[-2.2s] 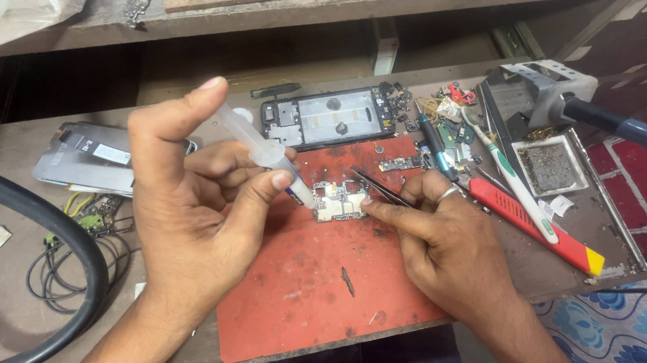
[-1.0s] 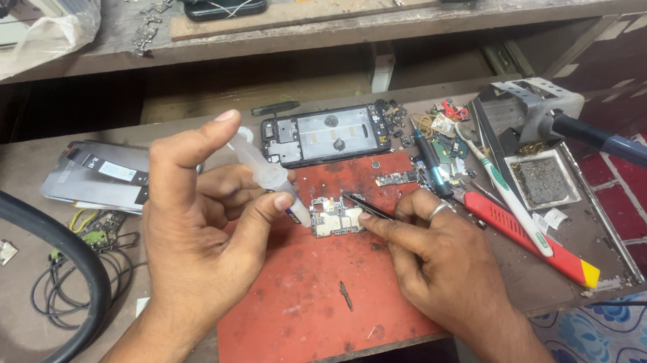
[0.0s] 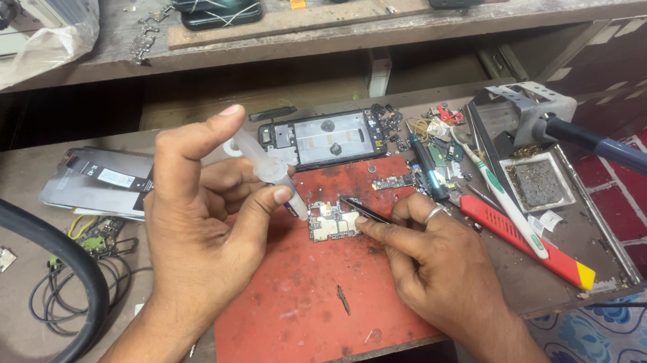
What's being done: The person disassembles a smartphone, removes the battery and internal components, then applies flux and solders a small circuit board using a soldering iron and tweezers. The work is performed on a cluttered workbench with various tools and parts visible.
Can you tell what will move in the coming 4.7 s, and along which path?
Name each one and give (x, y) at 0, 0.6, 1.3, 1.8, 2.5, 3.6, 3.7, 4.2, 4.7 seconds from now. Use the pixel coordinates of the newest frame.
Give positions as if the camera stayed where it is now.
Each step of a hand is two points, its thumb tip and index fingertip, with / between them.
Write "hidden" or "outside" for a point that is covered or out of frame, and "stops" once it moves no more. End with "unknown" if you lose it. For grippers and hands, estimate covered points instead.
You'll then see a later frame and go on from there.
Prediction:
flux paste syringe: (270, 170) (266, 152) (273, 154) (274, 151) (304, 125) (453, 117) (462, 116) hidden hidden
metal tweezers: (373, 214) (374, 214) (375, 214) (375, 213) (434, 180) (511, 158) (489, 182) (530, 90) (537, 105)
blue-handled soldering iron: (594, 142) (594, 142) (594, 142) (594, 142) (594, 142) (594, 142) (594, 142) (594, 142) outside
left hand: (276, 183)/(232, 113) (275, 164)/(229, 90) (278, 164)/(236, 93) (280, 167)/(226, 96) (312, 141)/(248, 50) (472, 113)/(475, 98) (485, 145)/(475, 164) (533, 111)/(527, 102) (522, 114)/(530, 103)
right hand: (388, 242)/(361, 221) (388, 242)/(363, 221) (387, 242)/(364, 223) (388, 242)/(363, 223) (448, 210)/(463, 160) (504, 201)/(539, 184) (489, 198)/(531, 179) (631, 184)/(626, 179) outside

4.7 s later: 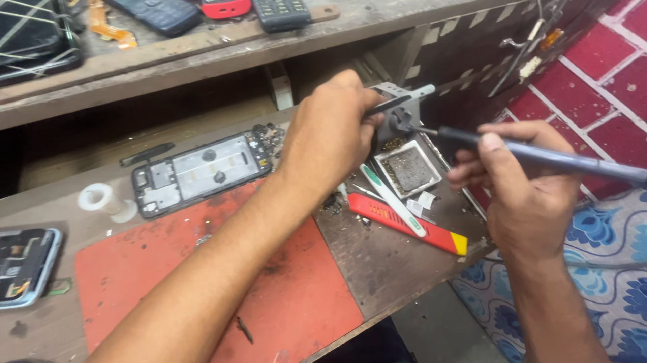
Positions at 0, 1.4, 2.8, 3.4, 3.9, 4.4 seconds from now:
blue-handled soldering iron: (526, 151) (470, 181) (466, 177) (472, 168) (469, 172) (463, 173)
right hand: (486, 142)/(482, 132) (429, 154)/(428, 143) (425, 156)/(425, 137) (440, 150)/(432, 139) (434, 150)/(431, 137) (430, 155)/(427, 142)

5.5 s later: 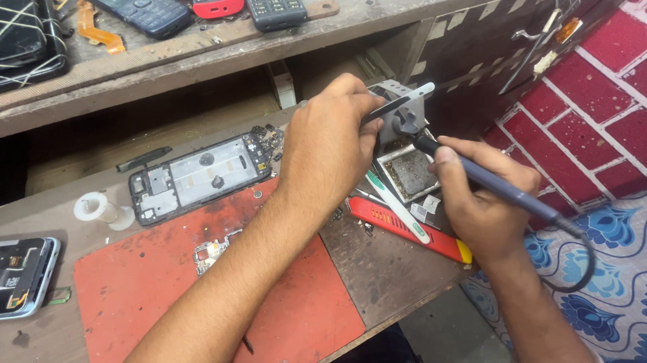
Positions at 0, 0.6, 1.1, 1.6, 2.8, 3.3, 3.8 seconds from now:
metal tweezers: (387, 107) (384, 115) (228, 163) (50, 202) (170, 225) (176, 243) (175, 243)
blue-handled soldering iron: (479, 174) (535, 186) (425, 193) (380, 208) (363, 218) (363, 220) (360, 222)
white plastic solder spool: (102, 211) (102, 211) (102, 211) (102, 211) (206, 238) (219, 244) (219, 245)
left hand: (378, 120)/(382, 106) (375, 124)/(382, 93) (223, 190)/(229, 182) (47, 230)/(64, 206) (202, 244)/(213, 209) (213, 250)/(220, 213) (213, 251)/(218, 212)
right hand: (449, 155)/(444, 147) (530, 163)/(497, 166) (411, 186)/(389, 180) (358, 204)/(342, 193) (351, 211)/(334, 216) (347, 212)/(333, 224) (342, 216)/(328, 228)

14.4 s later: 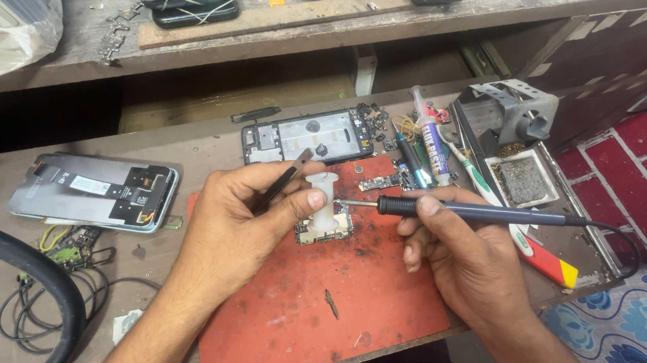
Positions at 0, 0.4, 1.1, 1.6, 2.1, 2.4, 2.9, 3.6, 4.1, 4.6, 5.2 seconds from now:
metal tweezers: (282, 183) (284, 182) (204, 150) (212, 140) (444, 150) (517, 146) (516, 153) (428, 77) (288, 139) (343, 202) (344, 181)
blue-handled soldering iron: (455, 210) (455, 209) (457, 209) (482, 208) outside outside (633, 183) (631, 205) (488, 232) (493, 227) (496, 224)
white plastic solder spool: (323, 200) (324, 199) (216, 145) (221, 143) stops
phone motherboard with metal shields: (325, 228) (325, 228) (325, 228) (325, 228) (325, 228) (325, 228) (325, 228) (325, 228) (325, 228) (335, 225) (336, 196)
left hand: (319, 198)/(321, 174) (320, 200)/(322, 176) (217, 157)/(197, 131) (208, 158)/(189, 97) (419, 160)/(457, 112) (472, 145)/(530, 102) (471, 145)/(521, 103) (405, 113)/(431, 86) (313, 180)/(318, 169) (340, 246)/(329, 193) (339, 207)/(325, 175)
right hand: (433, 207)/(418, 204) (433, 207)/(418, 204) (437, 203)/(419, 201) (467, 194)/(444, 205) outside/(628, 164) (622, 165)/(613, 160) (571, 156)/(572, 141) (615, 182)/(561, 176) (420, 234)/(414, 217) (428, 220)/(420, 207) (438, 214)/(427, 202)

